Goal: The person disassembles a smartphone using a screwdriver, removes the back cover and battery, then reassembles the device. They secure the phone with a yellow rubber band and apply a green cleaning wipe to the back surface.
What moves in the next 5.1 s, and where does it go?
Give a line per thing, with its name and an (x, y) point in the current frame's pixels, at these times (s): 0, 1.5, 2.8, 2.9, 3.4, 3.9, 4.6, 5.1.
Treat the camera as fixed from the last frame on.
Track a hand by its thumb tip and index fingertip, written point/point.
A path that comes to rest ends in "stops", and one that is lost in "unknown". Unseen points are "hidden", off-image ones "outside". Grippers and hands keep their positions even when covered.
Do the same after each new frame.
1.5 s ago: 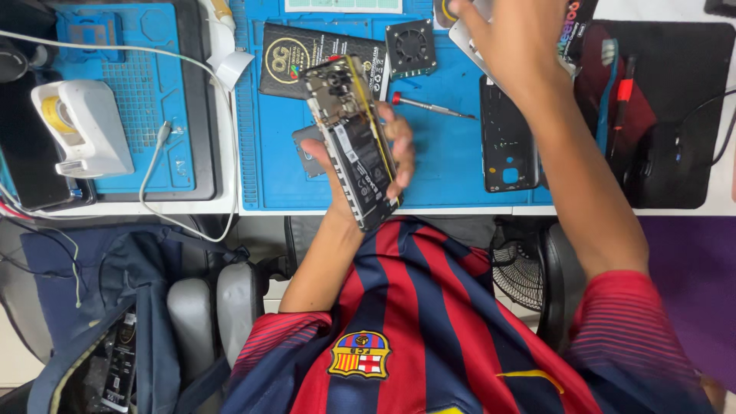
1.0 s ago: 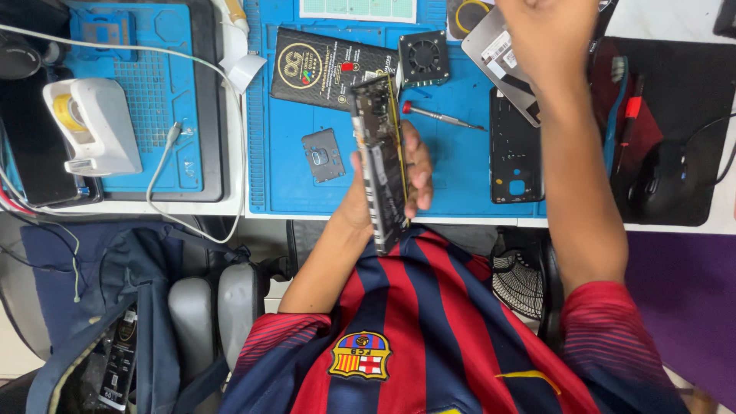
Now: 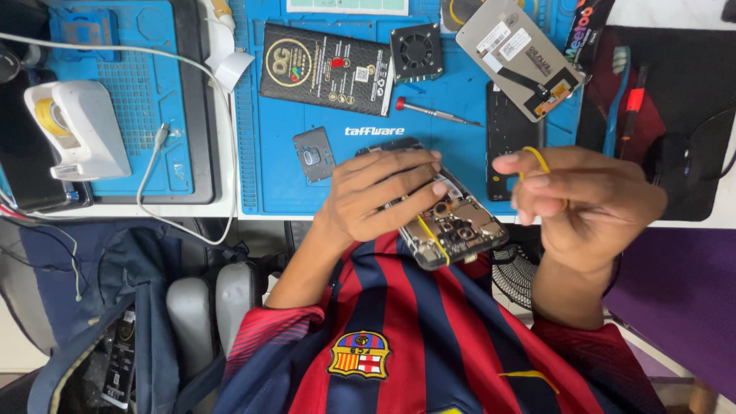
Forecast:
smartphone with back cover removed: (430, 204) (412, 195) (425, 191) (424, 194) (422, 205) (430, 204) (457, 218) (458, 189)
yellow rubber band: (538, 164) (448, 227) (509, 173) (523, 160) (516, 144) (541, 127) (542, 231) (512, 167)
small copper flex cable: hidden hidden (476, 163) (493, 149) (514, 145) (510, 137) stops
left hand: (429, 194)/(437, 177) (419, 198)/(412, 190) (422, 192)/(408, 191) (418, 197)/(402, 196) (411, 215)/(387, 214) (417, 214)/(393, 210) (448, 210)/(426, 185) (457, 205)/(434, 170)
right hand: (522, 194)/(529, 163) (459, 234)/(457, 211) (494, 167)/(495, 155) (508, 155)/(510, 144) (518, 142)/(519, 135) (533, 124)/(529, 112) (505, 262)/(545, 210) (469, 214)/(522, 123)

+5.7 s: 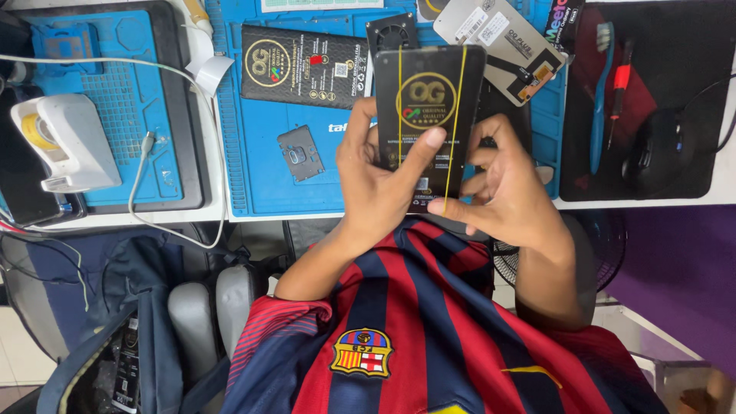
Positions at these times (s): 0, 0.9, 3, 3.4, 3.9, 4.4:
smartphone with back cover removed: (428, 129) (390, 104) (373, 137) (392, 158) (391, 178) (394, 186)
yellow rubber band: (455, 129) (415, 98) (388, 140) (415, 165) (414, 195) (413, 203)
yellow rubber band: hidden hidden hidden (489, 5) (493, 134) (486, 139)
left hand: (435, 133)/(408, 110) (402, 100)/(379, 78) (342, 142)/(408, 105) (367, 138)/(441, 150) (361, 141)/(439, 194) (375, 150)/(444, 205)
right hand: (435, 205)/(467, 142) (428, 178)/(467, 138) unknown

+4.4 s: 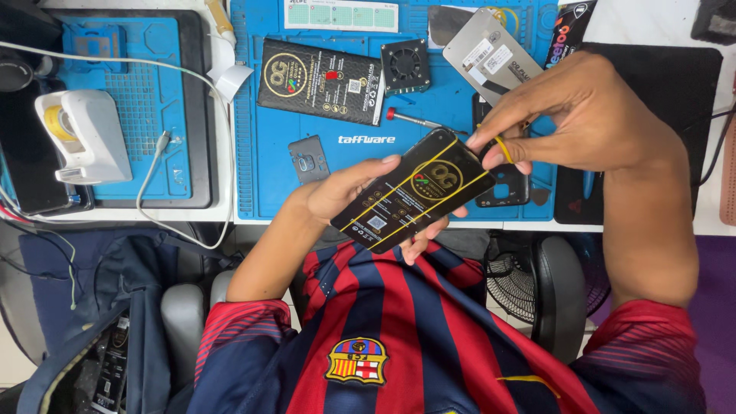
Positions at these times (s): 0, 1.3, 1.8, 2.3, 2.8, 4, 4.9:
smartphone with back cover removed: (414, 190) (404, 184) (408, 160) (442, 196) (433, 180) (415, 185) (410, 186)
yellow rubber band: (431, 207) (427, 186) (430, 155) (476, 170) (460, 155) (466, 165) (460, 168)
yellow rubber band: (504, 149) (449, 180) (495, 141) (525, 195) (490, 184) (452, 191) (448, 189)
left hand: (399, 154)/(459, 210) (346, 148)/(445, 186) (347, 166)/(450, 139) (456, 254)/(449, 148) (467, 230)/(451, 133) (452, 236)/(431, 142) (443, 231)/(427, 141)
right hand: (500, 157)/(482, 136) (494, 194)/(542, 38) (555, 163)/(624, 47) (484, 243)/(618, 131) (468, 203)/(481, 163) (443, 230)/(456, 141) (453, 226)/(463, 140)

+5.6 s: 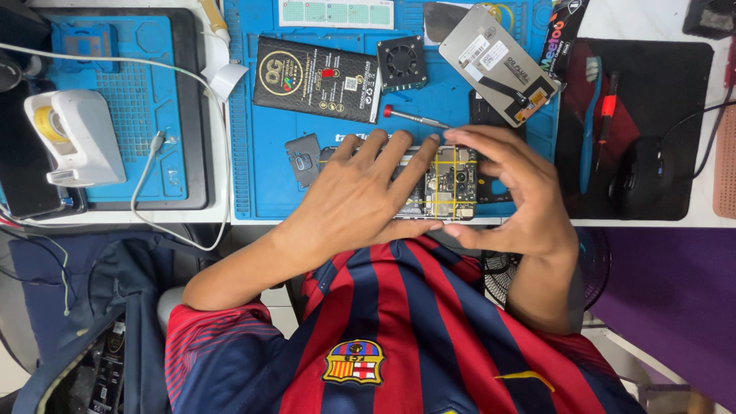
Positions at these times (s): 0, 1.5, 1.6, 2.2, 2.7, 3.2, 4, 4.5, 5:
smartphone with back cover removed: (403, 182) (398, 135) (400, 140) (405, 127) (412, 129) (412, 132) (449, 185) (453, 168) (473, 158)
yellow rubber band: (454, 162) (415, 136) (418, 142) (424, 130) (434, 132) (438, 128) hidden hidden hidden
yellow rubber band: (444, 184) (400, 89) (404, 92) (406, 82) (420, 86) (406, 103) hidden hidden hidden
yellow rubber band: hidden hidden hidden outside (578, 20) (453, 153) (448, 188) (445, 156) (482, 149)
left hand: (438, 226)/(429, 135) (352, 100)/(441, 110) (359, 104)/(447, 111) (360, 117)/(437, 110) (358, 124)/(443, 129) (362, 144)/(417, 121) (422, 180)/(438, 161) (429, 177)/(427, 166) (446, 173)/(437, 151)
right hand: (448, 223)/(459, 139) (523, 17)/(520, 27) (524, 10)/(520, 17) outside (576, 30)/outside (432, 144)/(461, 82) (431, 203)/(471, 99) (437, 216)/(517, 35) (508, 195)/outside

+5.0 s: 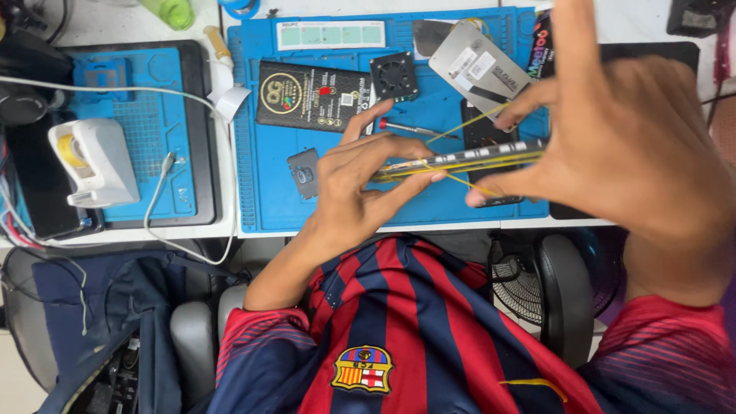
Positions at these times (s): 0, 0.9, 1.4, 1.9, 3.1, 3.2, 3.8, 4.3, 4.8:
smartphone with back cover removed: (458, 159) (412, 94) (434, 101) (437, 148) (446, 172) (455, 173) (467, 114) (449, 100) (456, 100)
yellow rubber band: hidden (432, 93) hidden hidden hidden hidden (478, 129) (466, 106) (481, 103)
yellow rubber band: hidden (424, 163) hidden hidden hidden hidden (420, 184) stops
yellow rubber band: (466, 149) (491, 118) (482, 94) (493, 122) (443, 168) (443, 171) (444, 141) (433, 129) (437, 138)
left hand: (434, 174)/(423, 154) (401, 119)/(399, 110) (417, 135)/(397, 116) (426, 163)/(419, 143) (444, 187)/(438, 165) (447, 188)/(439, 169) (404, 124)/(409, 129) (386, 124)/(401, 107) (379, 130)/(389, 144)
right hand: (496, 192)/outside (534, 157)/(686, 66) (452, 103)/(653, 18) (466, 163)/(458, 85) (440, 155)/(456, 146) (446, 155)/(442, 148) (464, 202)/(517, 149) (459, 177)/(502, 144) (472, 165)/(495, 141)

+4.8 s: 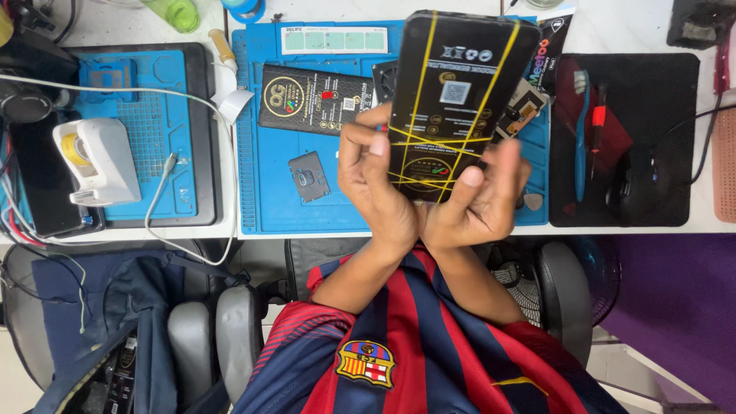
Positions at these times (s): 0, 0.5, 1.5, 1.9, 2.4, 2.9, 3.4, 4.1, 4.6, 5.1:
smartphone with back cover removed: (457, 106) (473, 103) (465, 104) (463, 114) (461, 117) (390, 142) (347, 135) (397, 144) (411, 166) (413, 184)
yellow rubber band: (481, 109) (497, 108) (495, 104) (496, 113) (494, 117) (420, 138) (367, 132) (418, 144) (424, 176) hidden
yellow rubber band: (423, 183) (430, 183) (460, 186) (463, 193) (459, 200) (401, 209) (362, 193) (388, 200) (370, 205) hidden
yellow rubber band: (437, 143) (447, 143) (457, 143) (458, 159) (453, 167) (397, 182) (356, 163) (391, 171) (394, 184) hidden
yellow rubber band: hidden hidden hidden hidden hidden hidden hidden outside (509, 49) (424, 159)
left hand: (381, 134)/(390, 148) (390, 143)/(394, 138) (407, 164)/(402, 139) (401, 168)/(389, 146) (397, 169)/(392, 152) (341, 178)/(352, 126) (309, 154)/(360, 107) (353, 141)/(422, 129) (387, 151)/(433, 139) (403, 158)/(416, 129)
right hand: (472, 170)/(495, 147) (482, 168)/(493, 151) (555, 190)/(526, 140) (560, 211)/(514, 173) (530, 216)/(502, 152) (474, 195)/(456, 170) (500, 23)/(492, 12) (547, 6)/outside (548, 20)/(539, 15) (443, 189)/(454, 54)

